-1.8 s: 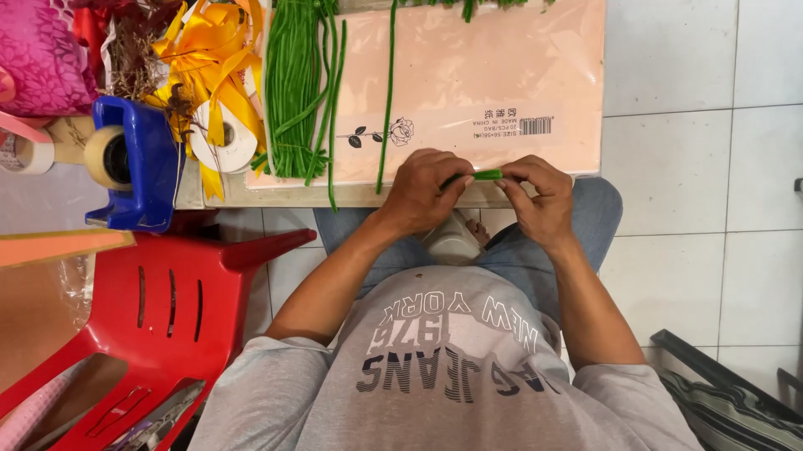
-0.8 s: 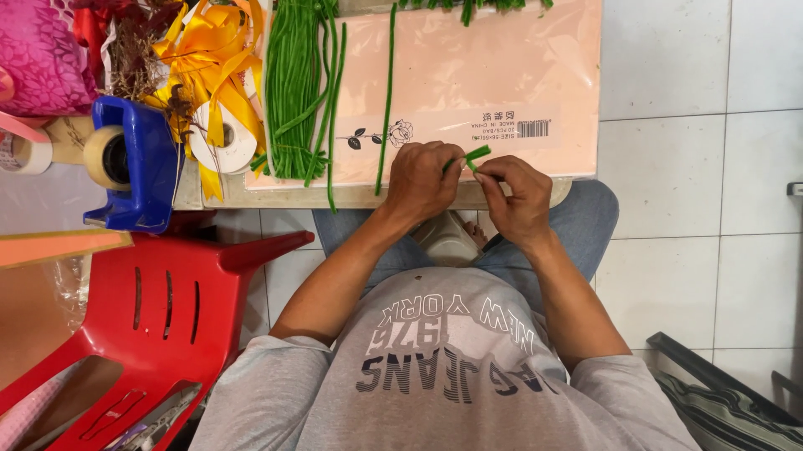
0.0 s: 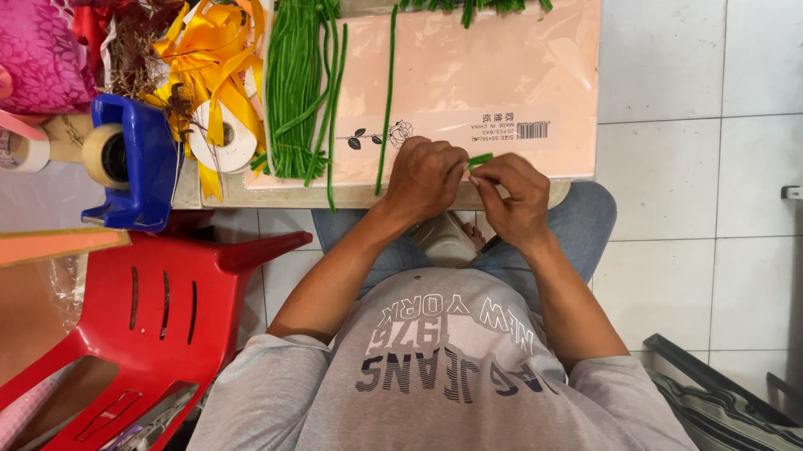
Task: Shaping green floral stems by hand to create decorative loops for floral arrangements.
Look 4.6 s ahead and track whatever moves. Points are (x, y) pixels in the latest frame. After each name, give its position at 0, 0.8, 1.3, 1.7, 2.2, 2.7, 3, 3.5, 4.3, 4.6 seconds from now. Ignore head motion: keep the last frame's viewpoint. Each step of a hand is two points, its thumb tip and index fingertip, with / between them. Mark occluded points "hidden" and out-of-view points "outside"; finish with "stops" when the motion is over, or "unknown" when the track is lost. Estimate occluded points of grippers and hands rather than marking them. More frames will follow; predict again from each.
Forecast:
green pipe cleaner loop: (472, 163) (466, 172) (479, 171) (475, 166) (468, 121) (480, 124) (472, 125) (474, 130) (497, 147) (503, 152)
left hand: (462, 170)/(466, 164) (479, 175)/(486, 172) (473, 171)/(472, 171) (468, 168)/(468, 167) (483, 167)/(478, 163) (480, 170)/(483, 175) (477, 167)/(472, 176) (479, 173)/(479, 177) (474, 189)/(471, 195) (469, 189)/(476, 190)
right hand: (471, 172)/(469, 171) (479, 165)/(483, 164) (483, 158)/(485, 161) (477, 165)/(471, 163) (490, 162)/(489, 161) (477, 179)/(467, 182) (466, 181)/(463, 186) (475, 185)/(473, 198) (515, 158)/(508, 168) (536, 125)/(518, 134)

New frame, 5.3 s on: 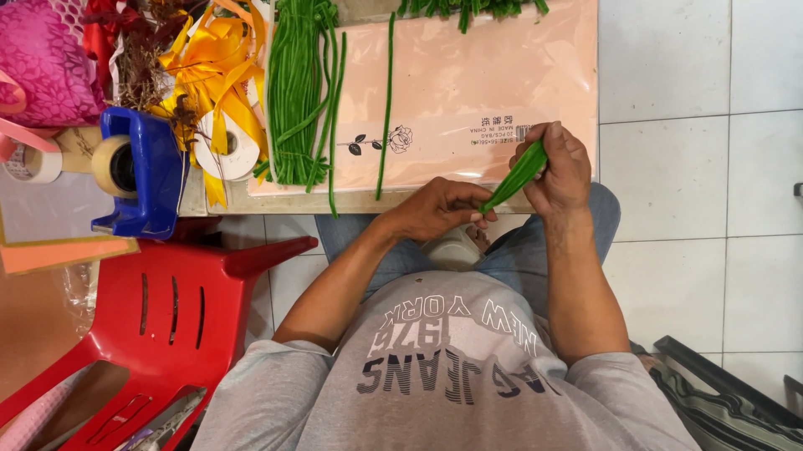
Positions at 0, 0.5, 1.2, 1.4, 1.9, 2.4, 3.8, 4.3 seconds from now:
green pipe cleaner loop: (516, 178) (522, 185) (496, 142) (495, 142) (482, 148) (452, 137) (468, 132) (458, 134)
left hand: (481, 216)/(502, 200) (487, 226)/(502, 223) (477, 199)/(489, 188) (470, 198)/(480, 190) (464, 175)/(471, 170) (466, 170)/(467, 176) stops
right hand: (556, 123)/(527, 138) (561, 126)/(534, 142) (489, 179)/(477, 169) (472, 182)/(461, 176) (459, 191)/(452, 196) (456, 190)/(450, 194) (458, 187)/(451, 183) (456, 190)/(453, 194)

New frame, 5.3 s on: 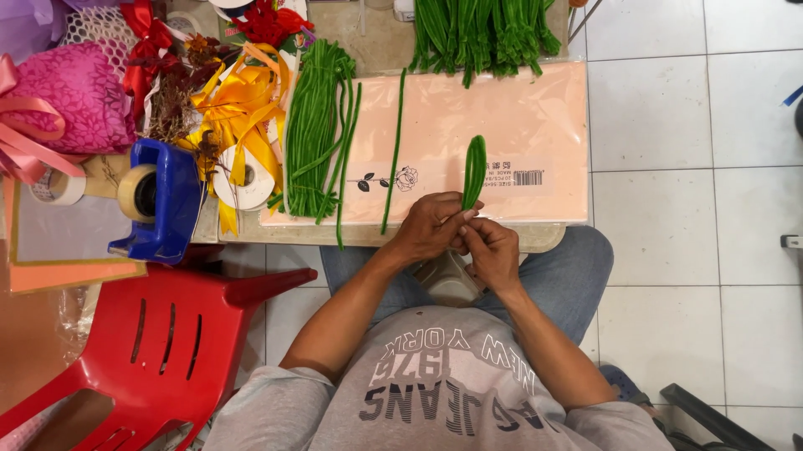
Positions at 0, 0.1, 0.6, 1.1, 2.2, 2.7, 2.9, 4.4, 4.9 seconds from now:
green pipe cleaner loop: (474, 174) (470, 173) (459, 188) (457, 191) (477, 204) (483, 206) (486, 200) (490, 211) (486, 215)
left hand: (477, 211)/(467, 233) (477, 213)/(471, 232) (463, 151)/(473, 167) (451, 147)/(470, 153) (468, 224)/(474, 220) (473, 224)/(477, 221) (479, 225)/(480, 220) (469, 235)/(480, 225) (483, 233)/(484, 240)
right hand: (464, 227)/(456, 232) (462, 226)/(455, 232) (458, 233)/(451, 233) (458, 233)/(450, 233) (478, 200)/(477, 197) (485, 191)/(485, 192) (487, 189)/(489, 191) (515, 165)/(496, 184) (501, 174)/(484, 192)

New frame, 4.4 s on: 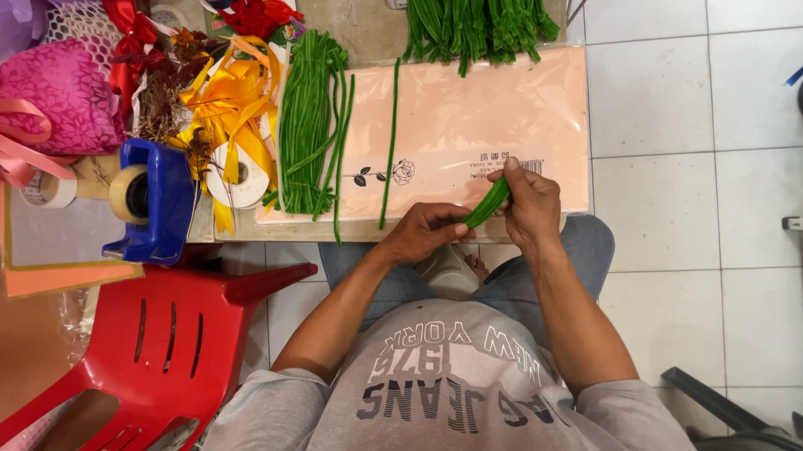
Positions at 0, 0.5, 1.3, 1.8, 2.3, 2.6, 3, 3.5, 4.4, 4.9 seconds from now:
green pipe cleaner loop: (488, 204) (483, 208) (485, 200) (492, 193) (499, 188) (488, 166) (469, 182) (459, 171) (456, 175) (462, 180)
left hand: (467, 229)/(478, 219) (481, 227)/(483, 234) (467, 220)/(483, 224) (471, 225)/(489, 230) (486, 226)/(501, 230) (487, 213)/(489, 224) (481, 157)/(494, 172) (455, 128)/(478, 152) (455, 129)/(462, 149) (449, 133)/(478, 134)
right hand: (513, 157)/(493, 177) (498, 166)/(482, 185) (508, 158)/(495, 174) (512, 141)/(497, 160) (507, 138)/(493, 158) (482, 179)/(471, 185) (465, 195)/(458, 206) (463, 200)/(454, 221) (460, 216)/(448, 218) (461, 227)/(449, 228)

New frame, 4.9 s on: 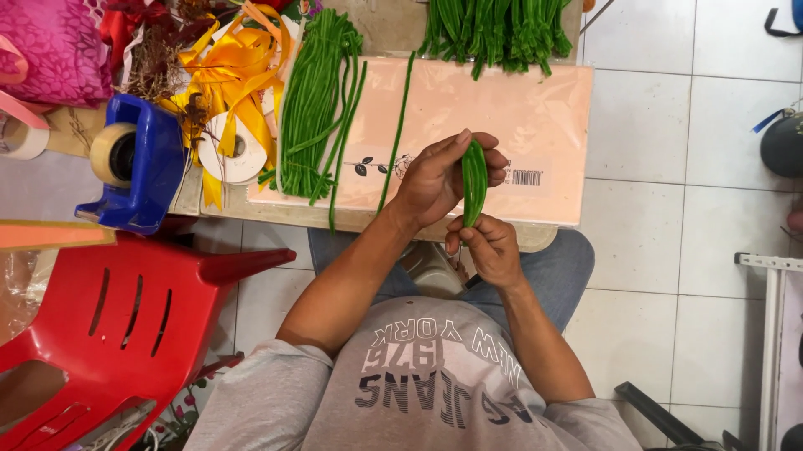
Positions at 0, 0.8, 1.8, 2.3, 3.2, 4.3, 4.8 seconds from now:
green pipe cleaner loop: (473, 183) (488, 173) (464, 181) (479, 165) outside stops
pair of green pipe cleaners: (344, 139) (344, 139) (344, 139) (344, 139) (344, 139) (342, 125) (360, 148)
left hand: (466, 134)/(494, 140) (486, 182)/(504, 188) (463, 133)/(479, 131) (484, 160)/(492, 169) (465, 195)/(467, 193) (376, 157)/(366, 140) (364, 160)/(360, 147)
right hand: (464, 229)/(451, 228) (473, 219)/(460, 216) (463, 219)/(449, 222) (474, 212)/(457, 211) (530, 52)/(518, 58) (468, 175)/(463, 171) (470, 178)/(464, 175)

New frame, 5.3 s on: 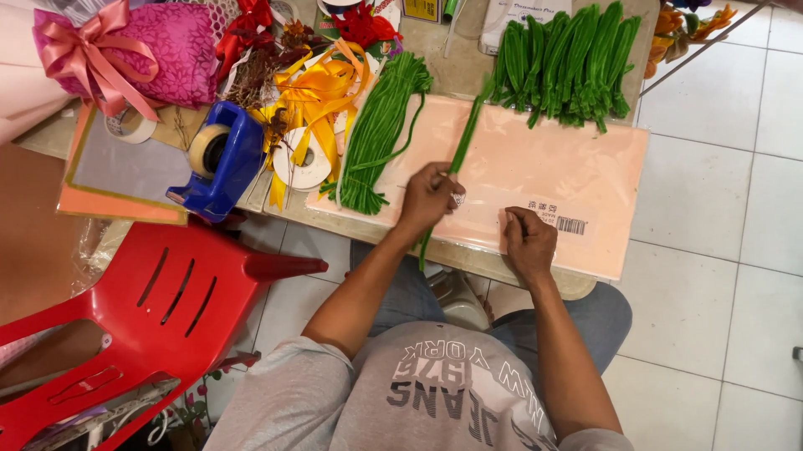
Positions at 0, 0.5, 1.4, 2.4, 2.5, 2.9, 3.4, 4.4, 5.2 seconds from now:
pair of green pipe cleaners: (450, 178) (501, 230) (461, 164) (486, 153) (490, 150) (524, 155) (560, 221) (529, 235) (490, 237)
left hand: (451, 176)/(452, 169) (495, 238)/(497, 232) (470, 207)/(476, 203) (490, 223)/(497, 218) (492, 225)/(499, 221) (496, 231)/(504, 232) (483, 273)/(470, 291) (488, 243)/(495, 242) (491, 241)/(492, 243)
right hand: (513, 216)/(506, 212) (511, 223)/(497, 220) (474, 251)/(471, 246) (483, 250)/(481, 251) (481, 251)/(482, 254) (481, 260)/(491, 255) (541, 222)/(531, 226) (564, 218)/(559, 222) (512, 243)/(502, 246)

